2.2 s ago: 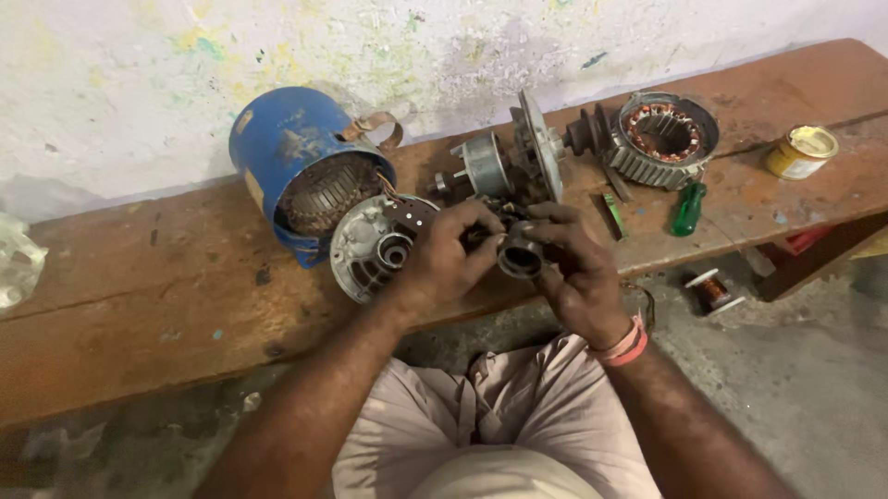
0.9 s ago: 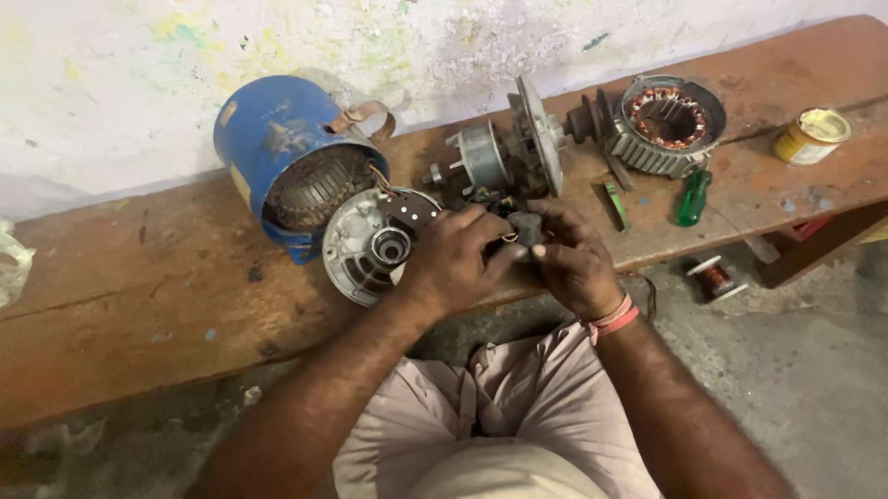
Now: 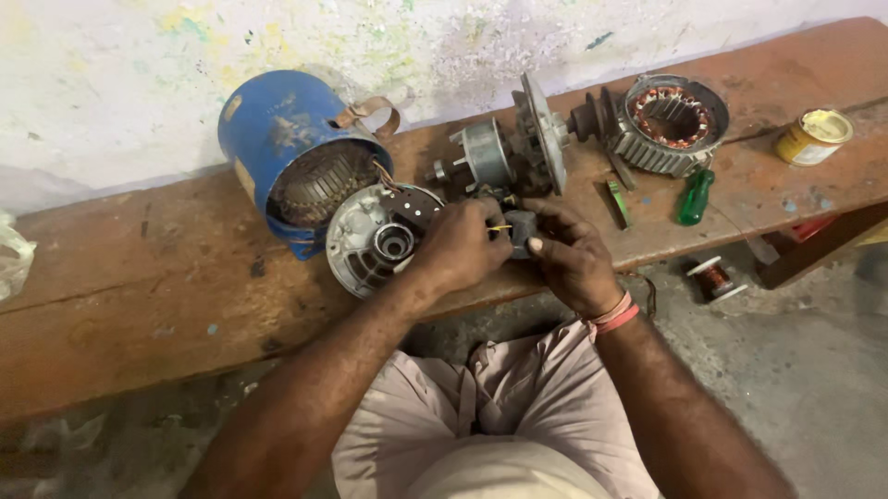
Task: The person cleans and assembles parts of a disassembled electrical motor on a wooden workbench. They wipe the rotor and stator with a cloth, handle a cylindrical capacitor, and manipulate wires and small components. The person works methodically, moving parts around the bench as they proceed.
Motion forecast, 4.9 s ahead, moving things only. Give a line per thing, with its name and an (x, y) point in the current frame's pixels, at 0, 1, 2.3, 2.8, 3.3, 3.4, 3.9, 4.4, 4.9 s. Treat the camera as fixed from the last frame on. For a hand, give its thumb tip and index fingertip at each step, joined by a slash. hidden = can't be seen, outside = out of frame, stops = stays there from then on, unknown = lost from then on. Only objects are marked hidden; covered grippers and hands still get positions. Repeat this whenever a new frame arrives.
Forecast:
left hand: (504, 244)/(496, 231) (511, 240)/(489, 240) (504, 246)/(497, 239) (497, 240)/(498, 235) (504, 244)/(496, 231) (501, 242)/(494, 230) (489, 240)/(496, 227) (498, 233)/(493, 226) (487, 240)/(489, 227)
right hand: (534, 244)/(523, 203) (536, 248)/(529, 213) (529, 249)/(533, 218) (528, 247)/(525, 217) (523, 251)/(523, 219) stops

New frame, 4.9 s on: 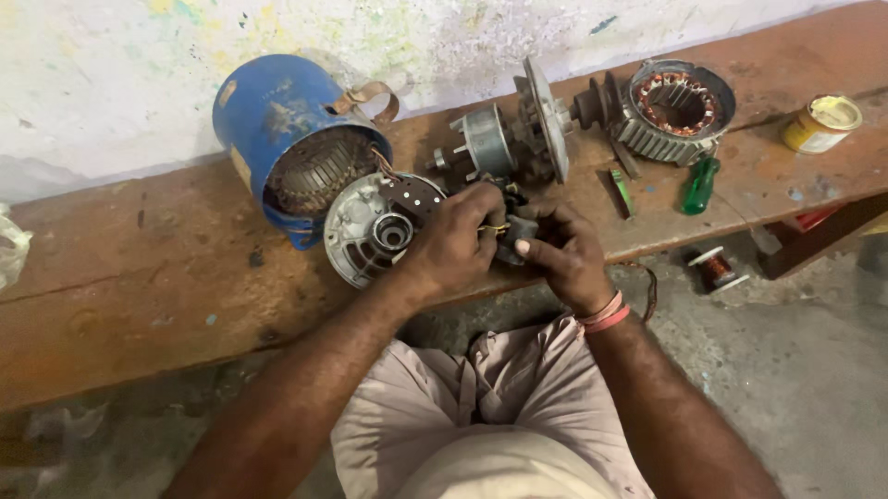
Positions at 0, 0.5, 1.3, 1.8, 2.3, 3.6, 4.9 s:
dark cylindrical cap: (518, 237) (521, 236) (527, 234) (526, 233) (526, 236) (527, 228) (535, 226)
left hand: (489, 231)/(491, 217) (488, 237)/(491, 222) (503, 237)/(501, 226) (510, 238)/(505, 231) (502, 235)/(505, 229) (490, 235)/(488, 218) (457, 190)/(449, 179)
right hand: (522, 246)/(522, 216) (526, 242)/(522, 215) (519, 240)/(520, 219) (520, 236)/(529, 217) (518, 236)/(531, 217) (524, 237)/(532, 213) (543, 235)/(546, 207)

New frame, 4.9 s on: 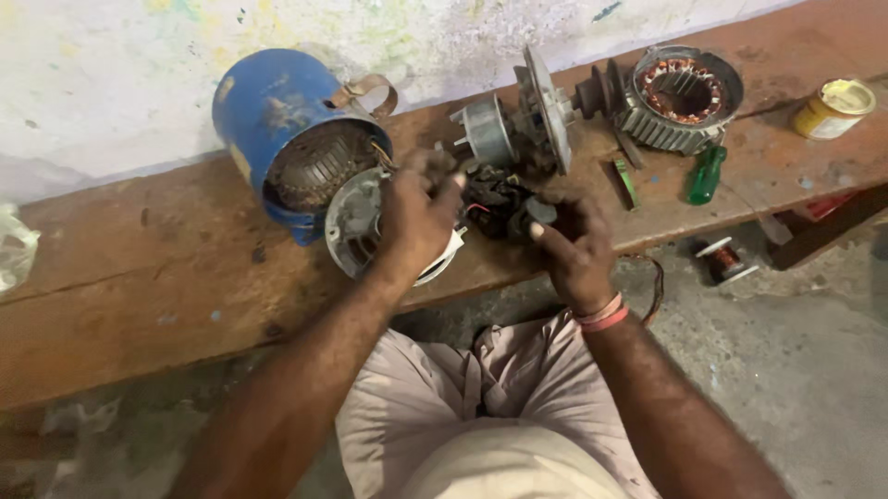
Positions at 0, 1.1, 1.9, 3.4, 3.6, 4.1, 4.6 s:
dark cylindrical cap: (536, 216) (474, 215) (474, 198) (496, 229) (498, 235) (502, 236) (520, 257)
dark dirty rag: (495, 200) (514, 215) (505, 216) (528, 298) (496, 298) (528, 301) (523, 284)
left hand: (457, 181)/(448, 170) (492, 241)/(469, 181) (482, 217)/(480, 159) (498, 212)/(495, 202) (503, 193)/(496, 209) (508, 227)/(506, 202) (520, 208)/(508, 234)
right hand: (544, 225)/(547, 196) (514, 215)/(523, 193) (506, 217)/(502, 187) (529, 240)/(515, 241) (514, 251)/(500, 247) (535, 263)/(518, 251) (531, 276)/(515, 256)

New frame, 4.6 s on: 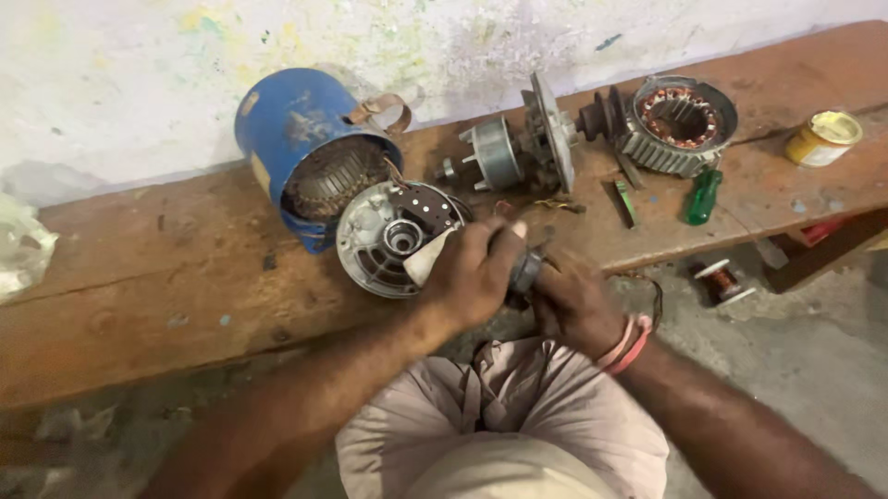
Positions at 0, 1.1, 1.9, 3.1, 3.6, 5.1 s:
dark cylindrical cap: (524, 270) (477, 217) hidden hidden (503, 246) (473, 218)
dark dirty rag: (531, 294) (565, 213) (510, 216) (511, 226) (520, 212) (545, 219)
left hand: (526, 223)/(513, 248) (459, 186)/(483, 194) (494, 177)/(484, 209) (485, 195)/(495, 208) (500, 217)/(490, 201) (505, 213)/(485, 195)
right hand: (535, 289)/(520, 269) (564, 234)/(573, 183) (533, 257)/(525, 233) (518, 237)/(524, 215) (524, 242)/(526, 223) (553, 242)/(563, 203)

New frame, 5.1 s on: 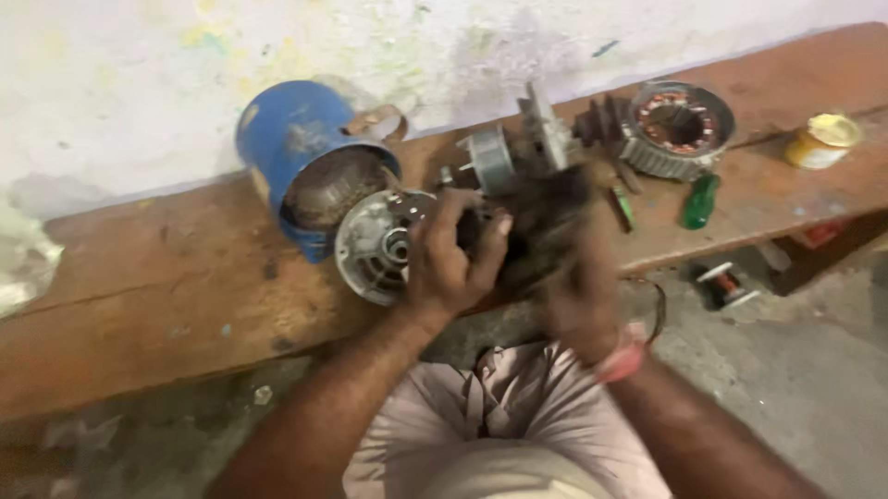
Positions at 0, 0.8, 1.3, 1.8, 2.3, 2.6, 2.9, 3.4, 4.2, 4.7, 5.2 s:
dark cylindrical cap: (475, 229) (494, 233) (506, 236) (498, 235) (492, 234) (500, 234) (508, 234) (522, 236) (499, 246) (485, 225) (541, 220)
dark dirty rag: (545, 229) (519, 268) (585, 221) (503, 211) (564, 203) (524, 215) (535, 229) (533, 243) (515, 208) (594, 226) (699, 220)
left hand: (505, 224)/(486, 206) (529, 250)/(514, 241) (511, 255)/(492, 210) (510, 234)/(485, 185) (512, 258)/(501, 206) (492, 246)/(506, 186) (503, 249)/(502, 186) (521, 251)/(505, 190) (484, 205)/(486, 188) (493, 199)/(472, 173) (522, 246)/(554, 211)
right hand: (554, 252)/(563, 214) (539, 262)/(530, 230) (612, 207)/(595, 190) (524, 214)/(530, 215) (594, 177)/(589, 172) (501, 236)/(513, 218) (540, 199)/(542, 203) (545, 196)/(548, 195) (524, 239)/(513, 221) (599, 200)/(599, 184) (743, 206)/(740, 192)

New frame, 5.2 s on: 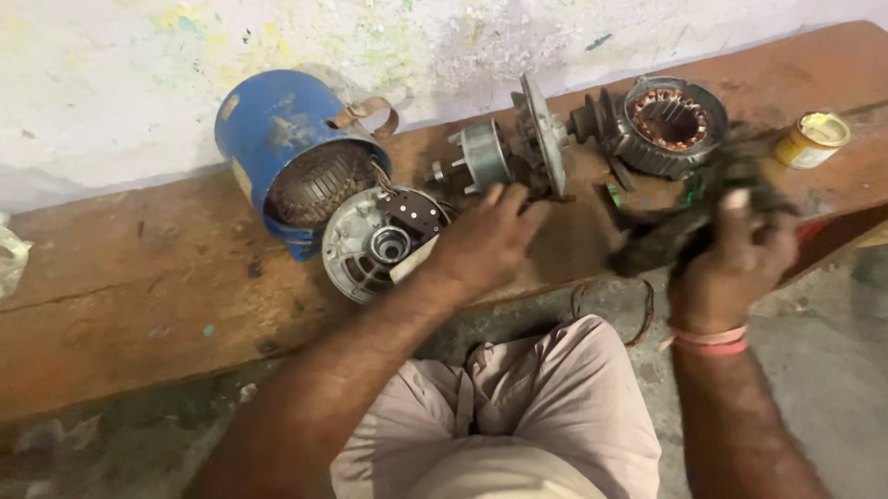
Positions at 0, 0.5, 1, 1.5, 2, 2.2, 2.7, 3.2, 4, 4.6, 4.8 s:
dark cylindrical cap: (497, 222) (515, 224) (533, 226) stops
dark dirty rag: (694, 215) (628, 237) (578, 217) (508, 245) (569, 186) (537, 203) (498, 203) (481, 238) (475, 191) (458, 210) (462, 250)
white cylindrical capacitor: (413, 261) (413, 261) (436, 258) (449, 258) (460, 236) (449, 215) (447, 199) (451, 203) (441, 215) (438, 223) (442, 211)
left hand: (515, 241)/(547, 206) (540, 239)/(540, 210) (453, 281)/(429, 244) (471, 285)/(454, 234) (484, 260)/(461, 215) (444, 217)/(456, 196) (440, 197)/(452, 177) (426, 186)/(456, 193) (428, 193)/(458, 181) (426, 191)/(455, 188) (423, 193)/(469, 188)
right hand: (739, 201)/(736, 187) (651, 225)/(652, 213) (601, 242)/(601, 206) (511, 260)/(502, 238) (588, 186)/(587, 167) (564, 221)/(569, 185) (477, 236)/(481, 222) (475, 253)/(485, 251) (462, 183)/(467, 169) (462, 210)/(457, 189) (454, 278)/(447, 260)

